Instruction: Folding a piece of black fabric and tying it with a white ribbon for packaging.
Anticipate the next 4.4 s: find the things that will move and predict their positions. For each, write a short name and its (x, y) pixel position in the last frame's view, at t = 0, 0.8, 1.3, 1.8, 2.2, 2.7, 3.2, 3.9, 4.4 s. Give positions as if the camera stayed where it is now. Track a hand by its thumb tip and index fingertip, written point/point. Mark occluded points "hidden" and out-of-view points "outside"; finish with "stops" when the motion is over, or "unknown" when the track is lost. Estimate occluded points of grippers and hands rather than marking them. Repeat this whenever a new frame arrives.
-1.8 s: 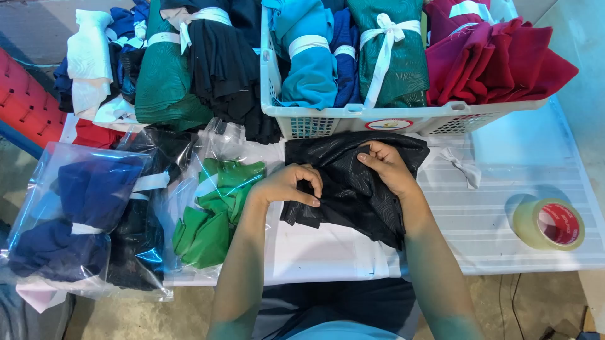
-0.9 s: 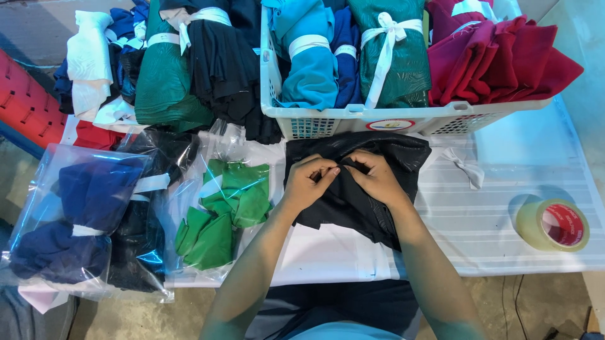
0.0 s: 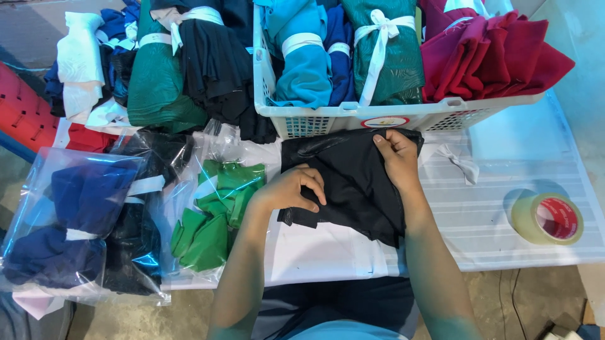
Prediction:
left hand: (320, 211)/(324, 203) (326, 199)/(321, 197) (336, 156)/(338, 156) (337, 177)/(336, 165) (335, 160)/(338, 152) (338, 159)/(337, 144) (344, 155)/(343, 139) (325, 153)/(322, 146) (331, 207)/(329, 198)
right hand: (379, 134)/(377, 142) (377, 136)/(374, 143) (372, 138)/(369, 145) (361, 139)/(358, 147) (355, 143)/(352, 150) (354, 144)/(351, 150) (353, 148)/(346, 153) (379, 135)/(378, 139) (380, 133)/(379, 138)

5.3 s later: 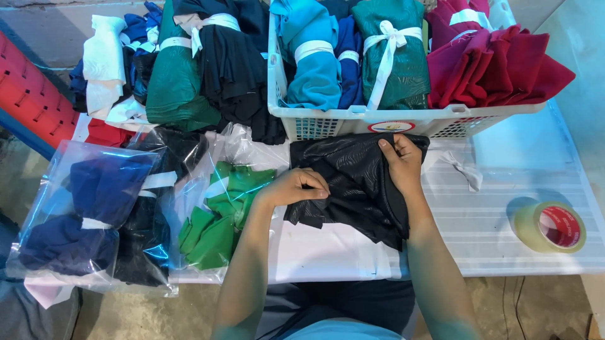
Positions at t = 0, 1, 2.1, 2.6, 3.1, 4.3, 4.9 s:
left hand: (327, 196)/(328, 197) (331, 185)/(330, 187) (329, 201)/(329, 196) (338, 170)/(337, 178) (345, 156)/(343, 163) (328, 212)/(328, 200) (324, 208)/(330, 200)
right hand: (382, 138)/(380, 143) (383, 139)/(380, 142) (369, 146)/(366, 150) (358, 152)/(356, 156) (348, 168)/(351, 162) (368, 157)/(367, 156) (366, 160)/(366, 159)

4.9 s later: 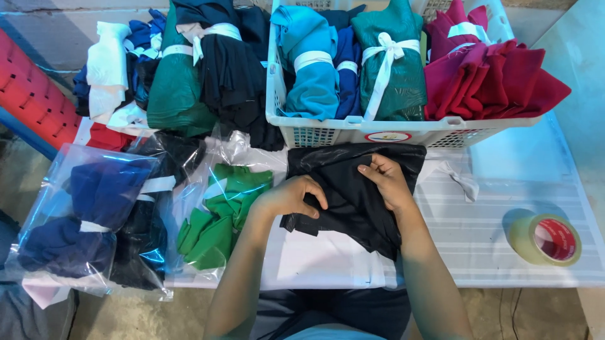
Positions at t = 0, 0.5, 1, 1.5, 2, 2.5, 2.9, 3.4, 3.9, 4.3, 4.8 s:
left hand: (320, 216)/(326, 209) (333, 181)/(334, 187) (331, 199)/(336, 186) (341, 174)/(342, 174) (350, 162)/(348, 168) (344, 159)/(336, 162) (307, 222)/(306, 212) (310, 195)/(308, 198) (362, 157)/(361, 159) (356, 182)/(351, 155) (344, 185)/(341, 177)
right hand: (364, 169)/(364, 167) (353, 170)/(357, 173) (360, 167)/(361, 167) (357, 164)/(357, 164) (354, 164)/(350, 166) (361, 158)/(361, 163) (375, 153)/(374, 159) (371, 154)/(372, 161) (374, 153)/(369, 161) (357, 160)/(360, 158) (321, 212)/(321, 188)

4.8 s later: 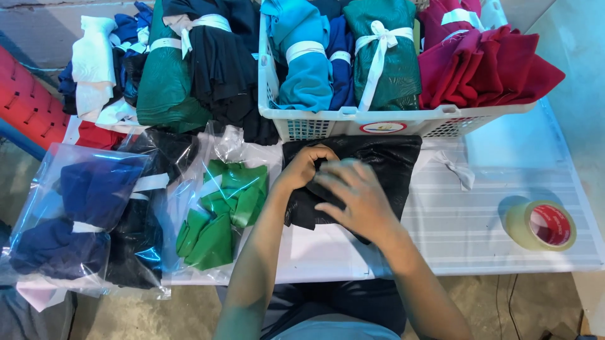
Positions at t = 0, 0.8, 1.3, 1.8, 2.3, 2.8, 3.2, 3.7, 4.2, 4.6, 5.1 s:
left hand: (339, 176)/(337, 169) (347, 150)/(339, 160) (328, 198)/(331, 180) (309, 205)/(311, 204) (364, 142)/(356, 146) (312, 211)/(313, 197) (299, 197)/(304, 194) (275, 191)/(273, 191) (284, 226)/(269, 221) (291, 211)/(293, 205) (288, 213)/(289, 208)
right hand: (317, 204)/(316, 179) (345, 167)/(347, 139) (360, 150)/(358, 141) (361, 150)/(358, 140) (353, 152)/(353, 140) (359, 148)/(355, 145) (358, 148)/(355, 145) (357, 148)/(354, 145) (357, 149)/(355, 145) (356, 152)/(352, 142) (318, 207)/(304, 189)

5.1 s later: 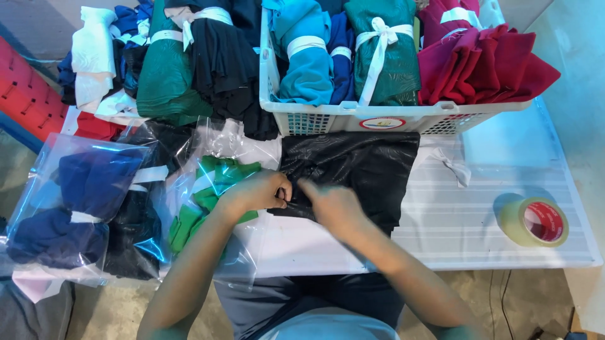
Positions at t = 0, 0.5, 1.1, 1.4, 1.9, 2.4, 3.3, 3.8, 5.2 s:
left hand: (286, 207)/(288, 203) (285, 203)/(289, 201) (331, 158)/(329, 163) (351, 148)/(349, 146) (290, 209)/(295, 195) (285, 198)/(289, 193) (301, 198)/(291, 200) (324, 153)/(327, 156) (311, 168)/(313, 162)
right hand: (317, 201)/(302, 183) (357, 153)/(364, 142) (359, 153)/(342, 157) (341, 162)/(342, 145) (370, 148)/(365, 141) (309, 196)/(305, 195) (374, 147)/(377, 140) (362, 147)/(364, 140) (336, 158)/(331, 166)

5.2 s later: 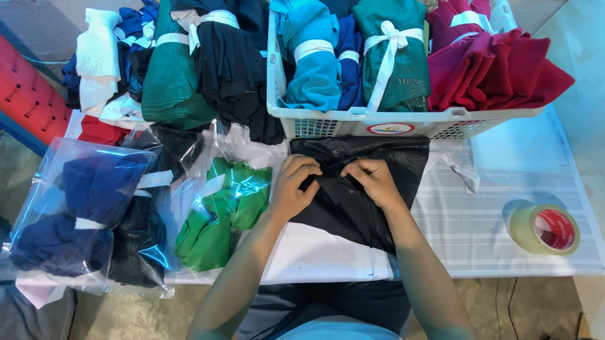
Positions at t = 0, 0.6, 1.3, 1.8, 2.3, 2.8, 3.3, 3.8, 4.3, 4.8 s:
left hand: (321, 173)/(323, 167) (319, 172)/(319, 177) (340, 194)/(323, 190) (303, 165)/(282, 172) (331, 223)/(335, 203) (321, 220)/(324, 215) (325, 211)/(327, 212) (334, 193)/(337, 191) (332, 189)/(329, 177) (343, 214)/(348, 189)
right hand: (346, 163)/(341, 172) (339, 172)/(336, 175) (335, 184)/(333, 177) (346, 169)/(348, 162) (356, 158)/(360, 151) (353, 161)/(357, 152) (347, 171)/(351, 141) (339, 192)/(351, 155) (369, 164)/(360, 141) (372, 160)/(375, 159)

